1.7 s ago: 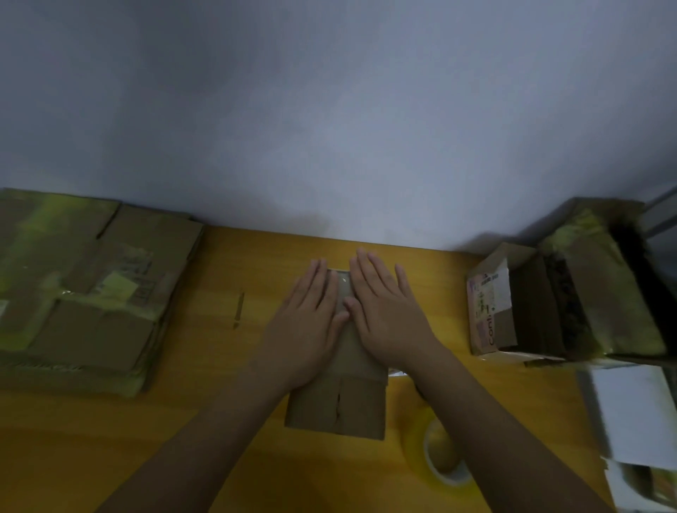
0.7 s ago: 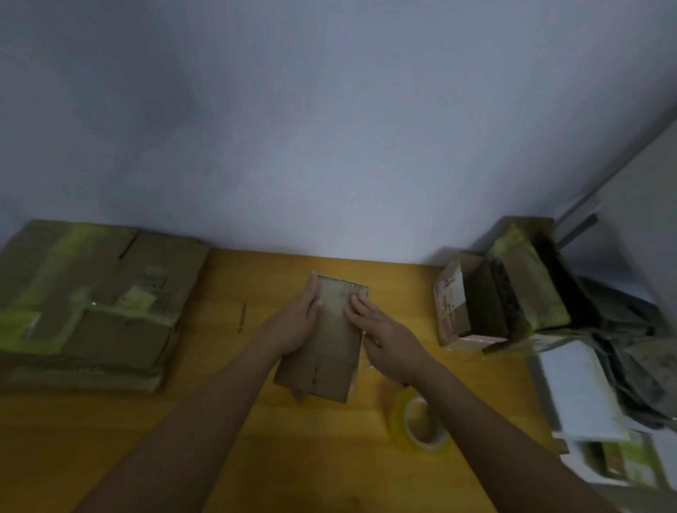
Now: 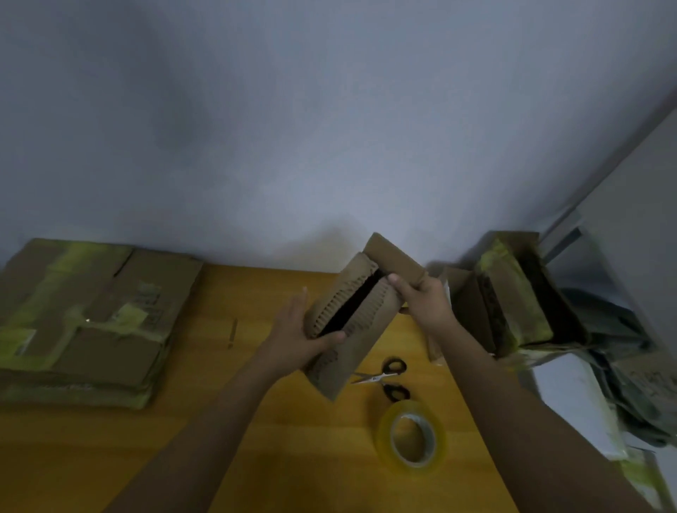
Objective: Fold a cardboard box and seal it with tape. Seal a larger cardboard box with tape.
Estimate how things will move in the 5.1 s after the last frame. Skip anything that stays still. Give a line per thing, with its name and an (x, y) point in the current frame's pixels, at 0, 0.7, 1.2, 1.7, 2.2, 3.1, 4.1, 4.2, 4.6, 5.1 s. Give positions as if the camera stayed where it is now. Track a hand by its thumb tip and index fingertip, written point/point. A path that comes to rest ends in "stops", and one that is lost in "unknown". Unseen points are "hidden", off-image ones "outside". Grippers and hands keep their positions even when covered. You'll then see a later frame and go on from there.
small brown cardboard box: (354, 317) (417, 293) stops
larger cardboard box with yellow tape patches: (99, 312) (99, 312) (99, 312) (99, 312) (101, 313) (224, 287) (259, 356) (263, 351) (232, 371) (232, 378)
left hand: (347, 329)/(306, 285) (412, 280)/(404, 287) (285, 318)/(293, 315) (11, 331)/(13, 323) outside (48, 240)/(70, 251) (193, 301)/(199, 285) (184, 302)/(192, 288) (168, 364)/(187, 326) (175, 394)/(178, 373)
right hand: (391, 275)/(389, 275) (461, 328)/(453, 319) (367, 306)/(363, 286) (120, 340)/(135, 318) (134, 311)/(181, 294) (322, 289)/(330, 302) (302, 350)/(307, 347) (327, 332)/(329, 343) (293, 381)/(279, 375) (282, 403)/(310, 386)

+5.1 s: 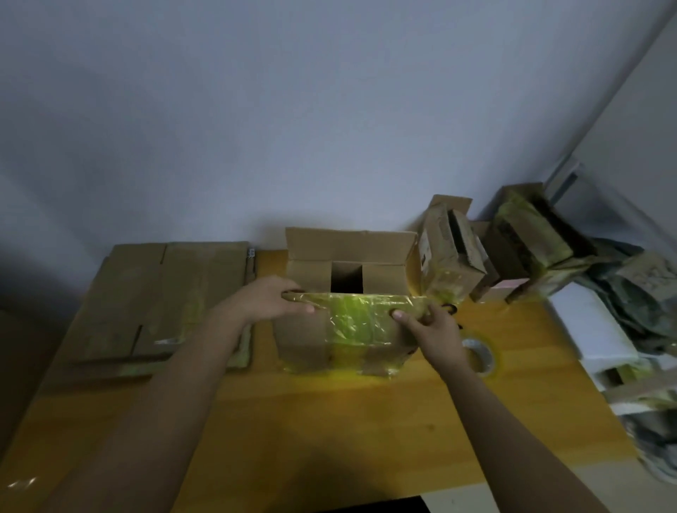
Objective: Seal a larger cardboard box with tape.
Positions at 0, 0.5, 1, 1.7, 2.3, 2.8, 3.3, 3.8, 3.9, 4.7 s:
larger cardboard box with yellow tape patches: (347, 305) (347, 302) (345, 312) (353, 303) (360, 302) (360, 310) stops
roll of yellowish packing tape: (477, 356) (477, 356) (477, 356) (477, 356) (468, 354) (473, 347) (520, 277) (493, 215) (477, 209) (346, 172)
left hand: (322, 310)/(304, 307) (308, 309)/(278, 265) (315, 277)/(280, 254) (318, 277)/(288, 268) (407, 274)/(399, 266) (454, 303)/(458, 289) (516, 239)/(514, 242) (491, 195)/(491, 186) (476, 176)/(468, 165) (339, 182)/(332, 161)
right hand: (394, 313)/(406, 305) (358, 252)/(370, 210) (371, 304)/(368, 292) (392, 272)/(408, 253) (466, 358)/(472, 356) (477, 368)/(465, 343) (536, 313)/(529, 289) (498, 256)/(497, 235) (481, 253)/(481, 228) (366, 157)/(355, 167)

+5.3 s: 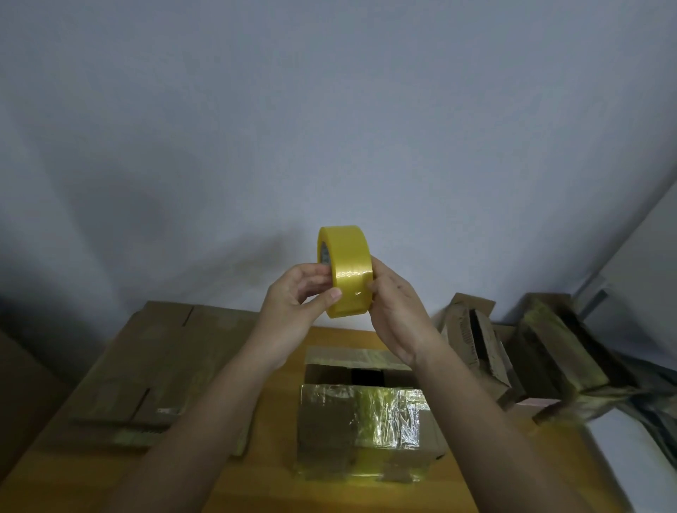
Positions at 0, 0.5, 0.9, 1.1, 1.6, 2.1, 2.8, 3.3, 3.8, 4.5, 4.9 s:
roll of yellowish packing tape: (345, 271) (343, 271) (344, 272) (345, 272) (341, 277) (342, 274) (343, 280) (358, 291) (375, 293) (399, 323) (432, 374)
left hand: (339, 289)/(332, 268) (336, 292)/(330, 270) (332, 287)/(328, 267) (333, 286)/(329, 268) (332, 292)/(327, 273) (331, 289)/(327, 269) (322, 285)/(324, 268) (349, 279)/(354, 275) (354, 284)/(352, 288) (371, 256)/(368, 262) (375, 230)/(367, 235)
right hand: (367, 284)/(341, 258) (366, 292)/(340, 256) (364, 290)/(340, 252) (364, 287)/(343, 252) (362, 296)/(339, 255) (361, 299)/(341, 253) (363, 304)/(349, 254) (352, 312)/(344, 295) (361, 310)/(357, 299) (410, 298)/(391, 290) (419, 326)/(416, 324)

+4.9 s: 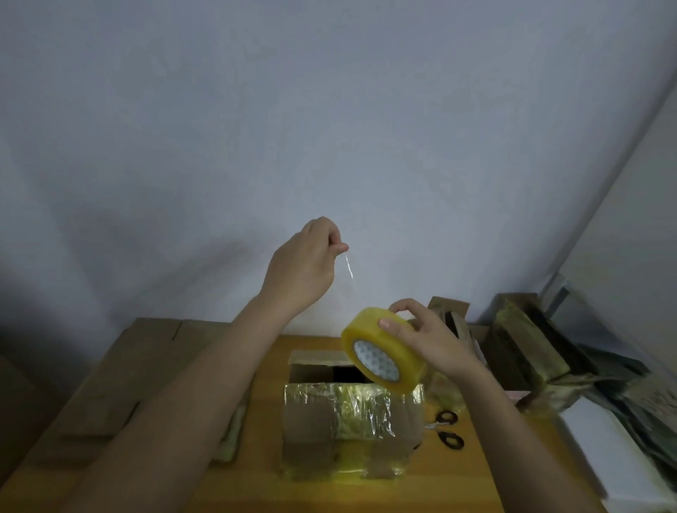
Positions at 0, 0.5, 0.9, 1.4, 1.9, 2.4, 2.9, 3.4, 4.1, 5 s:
larger cardboard box with yellow tape patches: (352, 414) (352, 414) (352, 414) (351, 405) (349, 402) (345, 395) (341, 395) (340, 394) (336, 394) (350, 383)
roll of yellowish packing tape: (384, 350) (381, 351) (372, 342) (372, 350) (367, 365) (368, 370) (361, 375) (360, 376) (360, 377) (481, 365)
left hand: (340, 236)/(334, 240) (276, 289)/(270, 290) (254, 300)/(256, 291) (297, 400)/(297, 352) (298, 395)/(293, 370) (293, 393)/(284, 354) (269, 383)/(269, 366) (290, 384)/(288, 378) (301, 385)/(279, 377) (330, 407)/(290, 349)
right hand: (383, 318)/(383, 318) (353, 321)/(353, 311) (344, 321)/(338, 310) (335, 333)/(335, 333) (331, 357)/(331, 355) (330, 359)/(333, 359) (319, 362)/(328, 363) (320, 362)/(329, 354) (315, 356)/(331, 353) (443, 341)/(464, 348)

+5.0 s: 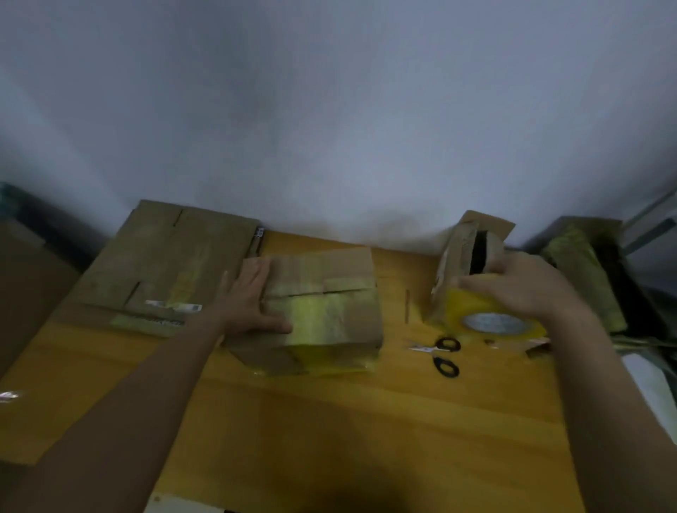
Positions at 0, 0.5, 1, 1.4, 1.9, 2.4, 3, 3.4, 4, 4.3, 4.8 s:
larger cardboard box with yellow tape patches: (309, 311) (339, 319) (329, 321) (322, 320) (319, 319) (324, 315) (324, 318) (322, 323) (323, 334) stops
roll of yellowish packing tape: (493, 312) (430, 286) (367, 273) (335, 282) (347, 281) (412, 287) (436, 345) (413, 301) (382, 261) (367, 252) (372, 223)
left hand: (295, 327)/(270, 255) (319, 313)/(299, 264) (300, 292)/(299, 267) (300, 317)/(292, 272) (285, 299)/(277, 309) (277, 322)/(280, 308) (306, 316)/(293, 294) (314, 311)/(309, 297) (362, 247)/(358, 209) (360, 267)/(372, 226) (361, 235)/(351, 178)
right hand: (449, 276)/(479, 286) (399, 263)/(426, 267) (345, 252)/(374, 272) (328, 248)/(350, 274) (352, 243)/(357, 264) (418, 274)/(421, 290) (440, 348)/(446, 345) (422, 309)/(422, 303) (390, 266)/(384, 266) (386, 253)/(380, 256) (370, 254)/(369, 232)

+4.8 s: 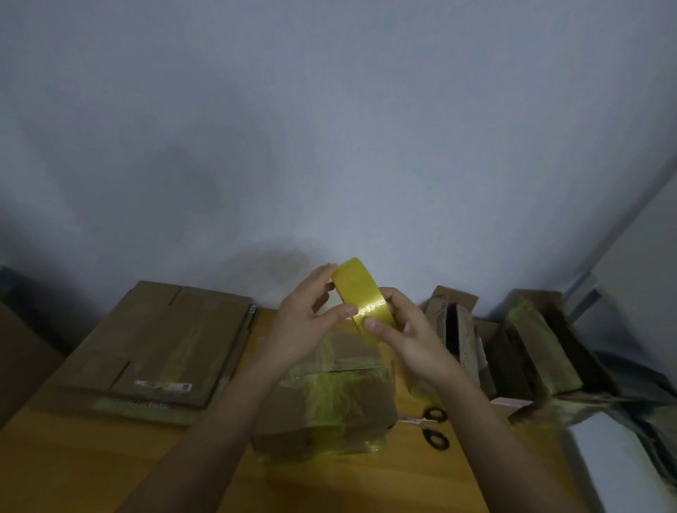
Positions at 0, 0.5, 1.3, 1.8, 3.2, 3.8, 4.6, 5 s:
roll of yellowish packing tape: (363, 297) (350, 281) (354, 273) (358, 295) (354, 273) (350, 277) (348, 279) (345, 281)
left hand: (354, 307)/(346, 265) (338, 269)/(350, 274) (342, 274)/(347, 263) (337, 222)/(355, 257) (325, 229)/(337, 249) (328, 238)/(339, 247) (328, 237)/(337, 251) (327, 240)/(333, 254)
right hand: (363, 322)/(360, 305) (348, 321)/(350, 290) (358, 311)/(353, 273) (393, 299)/(357, 273) (365, 281)/(379, 282) (359, 281)/(371, 275) (360, 282)/(368, 275) (359, 283)/(364, 280)

